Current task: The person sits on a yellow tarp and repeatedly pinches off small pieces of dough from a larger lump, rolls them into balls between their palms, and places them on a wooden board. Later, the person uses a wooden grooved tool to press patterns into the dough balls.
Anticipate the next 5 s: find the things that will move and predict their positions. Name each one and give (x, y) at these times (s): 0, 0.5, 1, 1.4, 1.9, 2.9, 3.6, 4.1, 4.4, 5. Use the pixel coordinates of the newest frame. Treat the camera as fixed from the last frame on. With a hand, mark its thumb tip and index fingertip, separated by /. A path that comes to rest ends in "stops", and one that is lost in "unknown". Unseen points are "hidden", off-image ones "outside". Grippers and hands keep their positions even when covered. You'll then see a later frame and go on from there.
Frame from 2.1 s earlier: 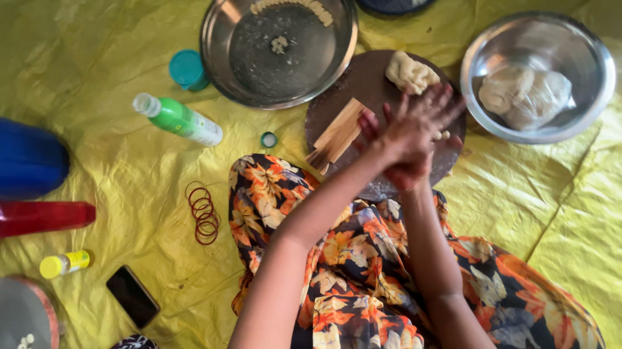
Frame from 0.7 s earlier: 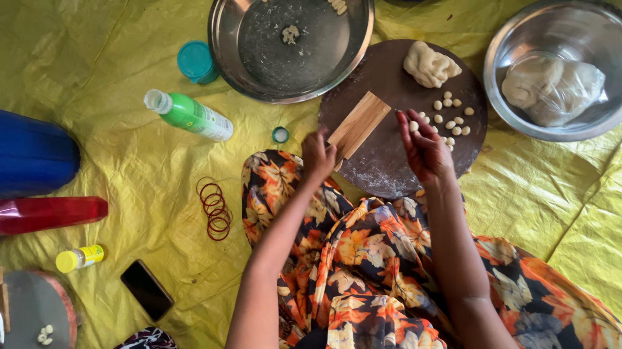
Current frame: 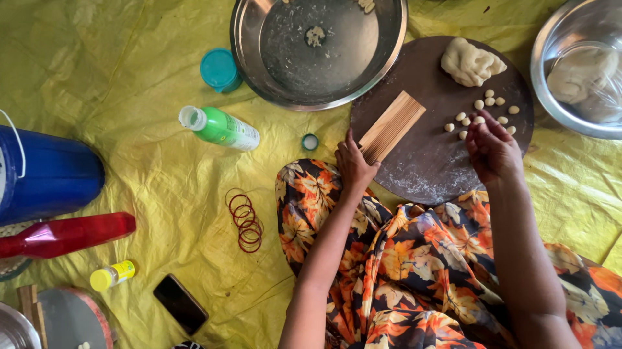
grooved wooden paddle: (390, 129) (396, 125) (408, 119) (399, 113) (394, 133) (399, 142) (400, 131) stops
small dough ball: (478, 121) (480, 126) (472, 129) (457, 137) (450, 143) (424, 131) (419, 129) (395, 141) (393, 142) (389, 145)
left hand: (379, 163)/(348, 132) (360, 142)/(367, 145) (369, 144)/(384, 146) (378, 138)/(376, 143) (381, 158)/(380, 156) (379, 163)/(385, 163) (381, 144)/(391, 151) (378, 146)/(386, 150) stops
right hand: (483, 125)/(483, 111) (487, 125)/(478, 119) (474, 130)/(470, 119) (458, 137)/(454, 127) (457, 141)/(449, 133) (426, 129)/(423, 123) (422, 129)/(420, 128) (395, 141)/(399, 137) (393, 141)/(397, 138) (384, 151)/(398, 138)

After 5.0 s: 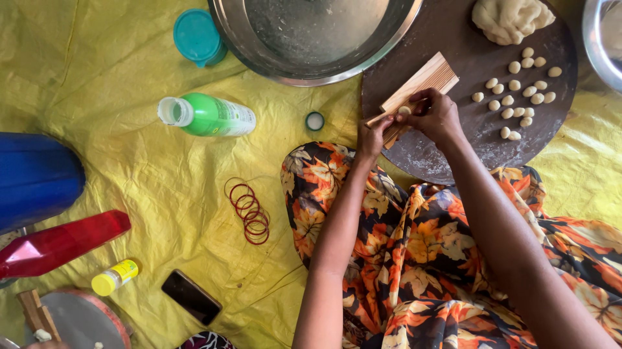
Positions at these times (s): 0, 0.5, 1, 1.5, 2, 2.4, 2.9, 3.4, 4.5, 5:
grooved wooden paddle: (415, 97) (415, 95) (414, 92) (412, 93) (412, 98) (404, 108) (407, 112) (405, 113) (408, 117) (413, 120)
small dough ball: (404, 111) (403, 108) (404, 103) (408, 99) (414, 98) (410, 105) (415, 113) (417, 112) (459, 75) (459, 75)
small dough ball: (477, 97) (477, 97) (477, 97) (477, 97) (477, 97) (477, 97) (477, 97) (477, 97) (471, 93) (466, 102)
left hand: (389, 114)/(395, 113) (388, 114)/(393, 114) (387, 112)/(393, 114) (387, 112)/(392, 113) (386, 115)/(391, 116) (382, 124)/(387, 125) (383, 126)/(389, 128) (383, 125)/(391, 126) (381, 129)/(388, 132) (385, 136)/(392, 139)
right hand: (398, 119)/(415, 101) (397, 114)/(416, 103) (402, 103)/(423, 102) (408, 94)/(428, 97) (415, 91)/(433, 95) (417, 94)/(423, 99) (446, 81)/(439, 103) (415, 101)/(424, 100) (475, 95)/(473, 84) (465, 100)/(469, 95)

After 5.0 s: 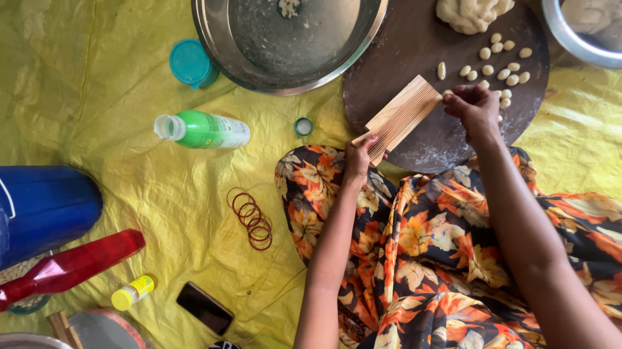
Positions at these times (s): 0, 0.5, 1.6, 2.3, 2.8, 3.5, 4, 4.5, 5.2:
small dough ball: (448, 95) hidden (401, 126) (397, 126) (399, 124) (409, 121) (411, 121) (411, 118) (416, 122)
right hand: (449, 94)/(453, 88) (454, 99)/(451, 92) (402, 122)/(404, 121) (389, 130)/(415, 120) (396, 123)/(418, 125) (411, 118)/(426, 124) (413, 117)/(430, 120) (414, 112)/(417, 111) (422, 104)/(418, 108)

